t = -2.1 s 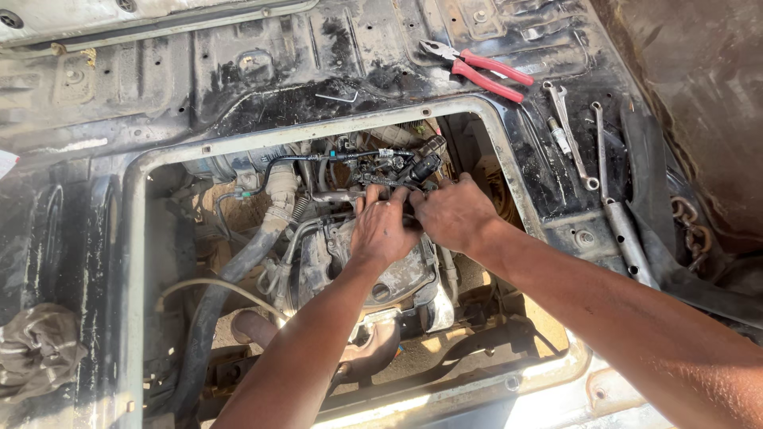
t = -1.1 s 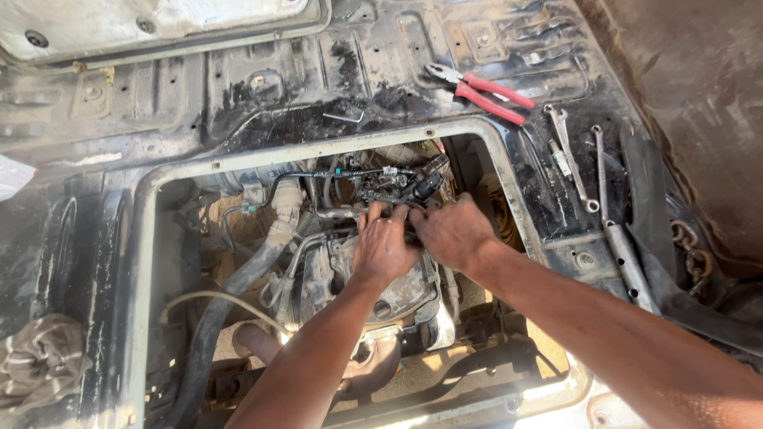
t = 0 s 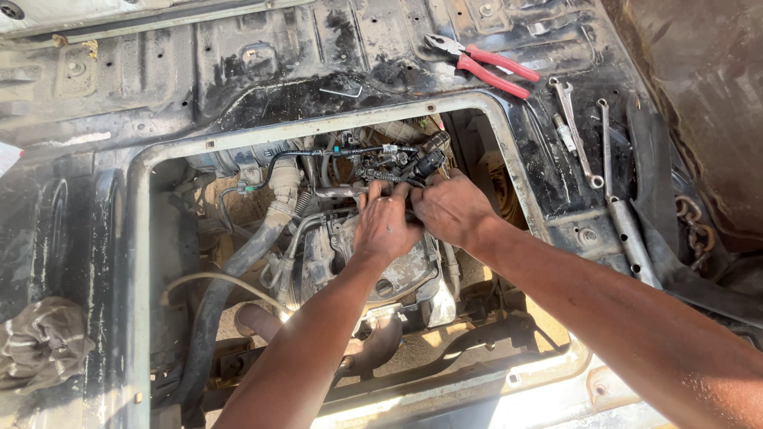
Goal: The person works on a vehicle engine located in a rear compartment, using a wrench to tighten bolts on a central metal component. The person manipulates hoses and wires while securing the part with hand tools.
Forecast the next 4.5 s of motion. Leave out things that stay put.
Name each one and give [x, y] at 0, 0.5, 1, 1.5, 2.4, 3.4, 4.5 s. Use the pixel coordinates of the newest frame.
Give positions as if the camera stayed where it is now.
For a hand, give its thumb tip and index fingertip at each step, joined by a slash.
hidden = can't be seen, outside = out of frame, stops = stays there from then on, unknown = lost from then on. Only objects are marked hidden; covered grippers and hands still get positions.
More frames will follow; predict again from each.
small black engine part: [410, 210] [410, 209] [410, 212] [409, 206] [391, 211] [300, 287] [331, 268]
left hand: [410, 233]/[409, 192] [419, 223]/[408, 193] [414, 229]/[406, 194] [408, 226]/[408, 187] [406, 221]/[404, 196] [323, 298]/[314, 282] [301, 290]/[308, 271]
right hand: [433, 212]/[438, 206] [428, 208]/[436, 197] [431, 217]/[428, 194] [432, 208]/[449, 211] [406, 203]/[424, 201] [334, 282]/[327, 269] [305, 284]/[320, 270]

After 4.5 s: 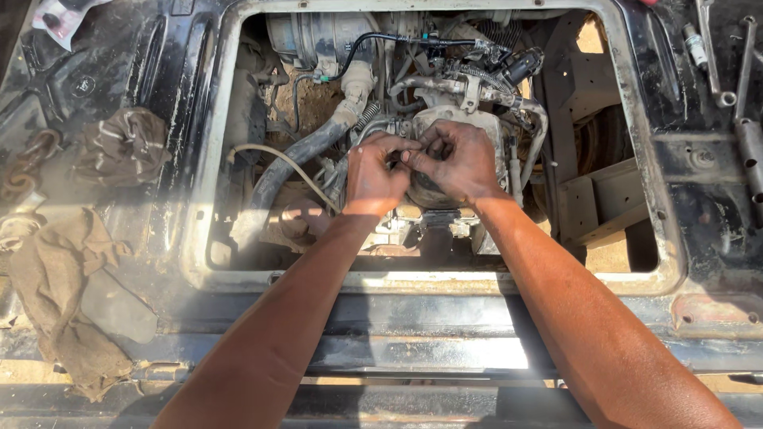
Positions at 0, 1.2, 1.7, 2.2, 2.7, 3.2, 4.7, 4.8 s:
small black engine part: [436, 148] [456, 138] stops
small metal bolt: [395, 157] [403, 170] [401, 167] stops
left hand: [401, 163]/[414, 144] [406, 172]/[413, 159] [412, 168]/[417, 156] [408, 166]/[415, 155] [422, 169]/[420, 155] [411, 169]/[412, 158] stops
right hand: [405, 160]/[422, 151] [428, 137]/[440, 149] [429, 132]/[440, 148] stops

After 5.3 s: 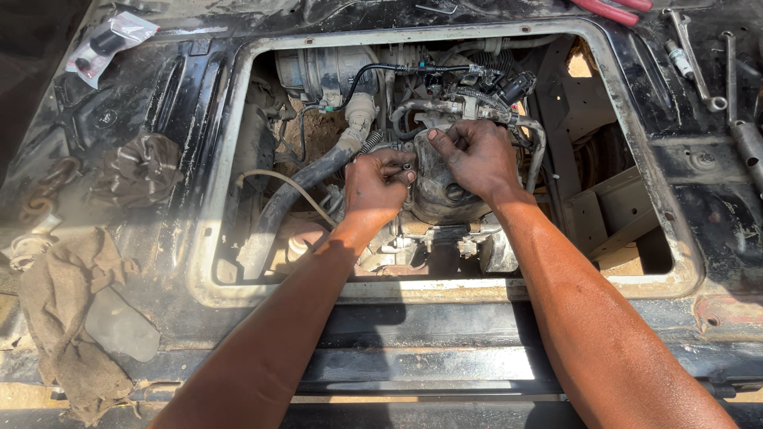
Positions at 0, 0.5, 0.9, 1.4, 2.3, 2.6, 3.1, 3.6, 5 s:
small black engine part: [459, 141] [459, 141] [407, 167] [405, 173] [399, 179] [403, 179] [401, 178] [399, 182] [402, 188]
left hand: [411, 173]/[413, 155] [407, 177]/[413, 163] [405, 184]/[404, 151] [409, 184]/[410, 179] [402, 194]/[410, 179] [409, 194]/[412, 181] [406, 194]/[414, 185] [400, 194]/[411, 183] [404, 193]/[405, 184]
right hand: [429, 137]/[446, 153] [428, 138]/[446, 157] [411, 173]/[425, 168] [426, 171]/[434, 152] [417, 171]/[436, 183] [424, 173]/[406, 160] [448, 179]/[422, 162] [420, 184]/[440, 188] [442, 182]/[441, 171]

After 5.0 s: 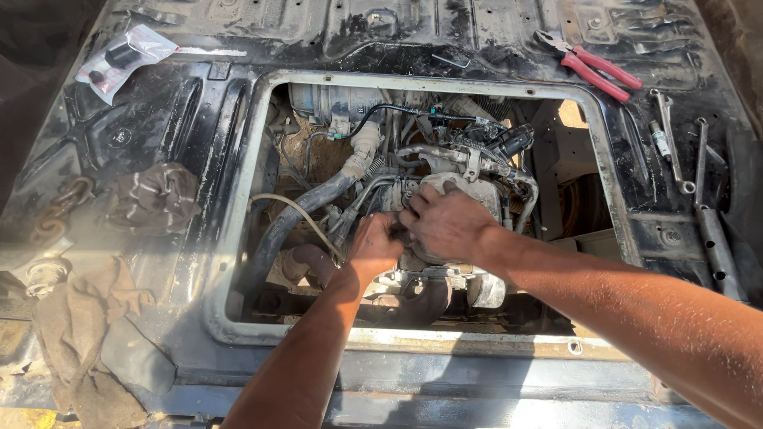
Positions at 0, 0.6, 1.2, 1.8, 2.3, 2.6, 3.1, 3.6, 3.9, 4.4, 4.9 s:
small black engine part: [401, 231] [401, 230] [395, 233] [412, 185] [407, 186] [405, 178] [431, 176] [437, 182] [435, 182] stops
small metal bolt: hidden hidden hidden hidden hidden [401, 177] [420, 180] [427, 182] [422, 190] stops
left hand: [402, 236]/[403, 226] [397, 238]/[400, 218] [388, 243]/[397, 217] [411, 197]/[416, 180] [399, 202]/[408, 185] [423, 195]/[422, 170] [412, 190]/[420, 167] [408, 197]/[428, 177] [407, 203]/[420, 178] [409, 195]/[420, 182] [417, 210]/[425, 184]
right hand: [437, 232]/[437, 219] [445, 231]/[420, 209] [436, 250]/[437, 239] [424, 179]/[438, 172] [436, 187]/[419, 175] [416, 171]/[435, 188] [425, 167]/[435, 178] [439, 172]/[440, 171] [438, 174]/[441, 168] [432, 178]/[437, 185] [431, 174]/[440, 183]

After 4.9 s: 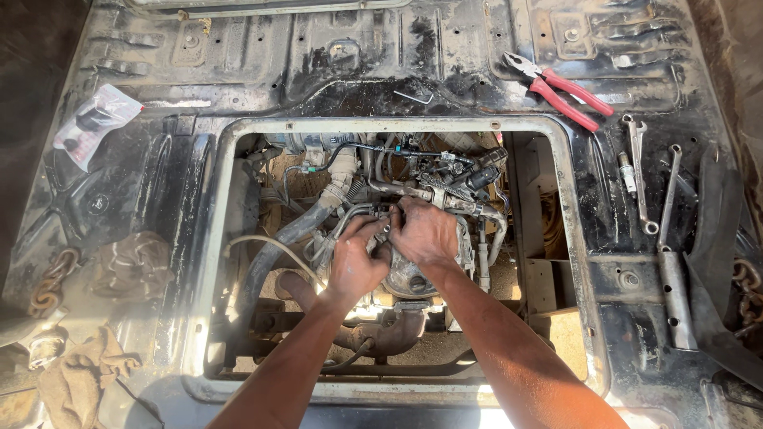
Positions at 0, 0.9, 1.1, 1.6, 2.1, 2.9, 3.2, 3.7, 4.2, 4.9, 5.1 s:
left hand: [378, 248]/[385, 222] [372, 237]/[389, 218] [377, 233]/[391, 216] [377, 232]/[384, 216] [371, 232]/[383, 210] [386, 221]/[381, 212] [387, 219]/[372, 241] [376, 235]/[373, 226] [378, 233]/[365, 232] [370, 227]/[368, 229] [374, 227]/[367, 223]
right hand: [393, 208]/[404, 214] [397, 212]/[406, 218] [397, 214]/[407, 219] [395, 211]/[405, 216] [398, 212]/[406, 216] [393, 212]/[406, 217] [394, 210]/[405, 215] [391, 234]/[401, 221] [383, 233]/[389, 218] stops

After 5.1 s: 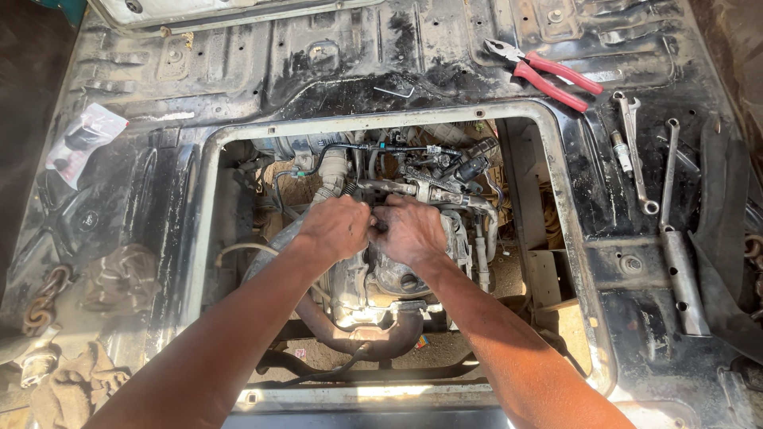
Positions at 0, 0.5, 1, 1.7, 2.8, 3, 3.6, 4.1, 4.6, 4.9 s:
left hand: [361, 229]/[355, 225] [356, 231]/[354, 229] [354, 232]/[352, 228] [362, 232]/[352, 231] [364, 230]/[355, 226] [365, 229]/[360, 227] [364, 234]/[357, 228] [347, 228]/[346, 225] [372, 217]/[363, 222] [377, 212]/[369, 220]

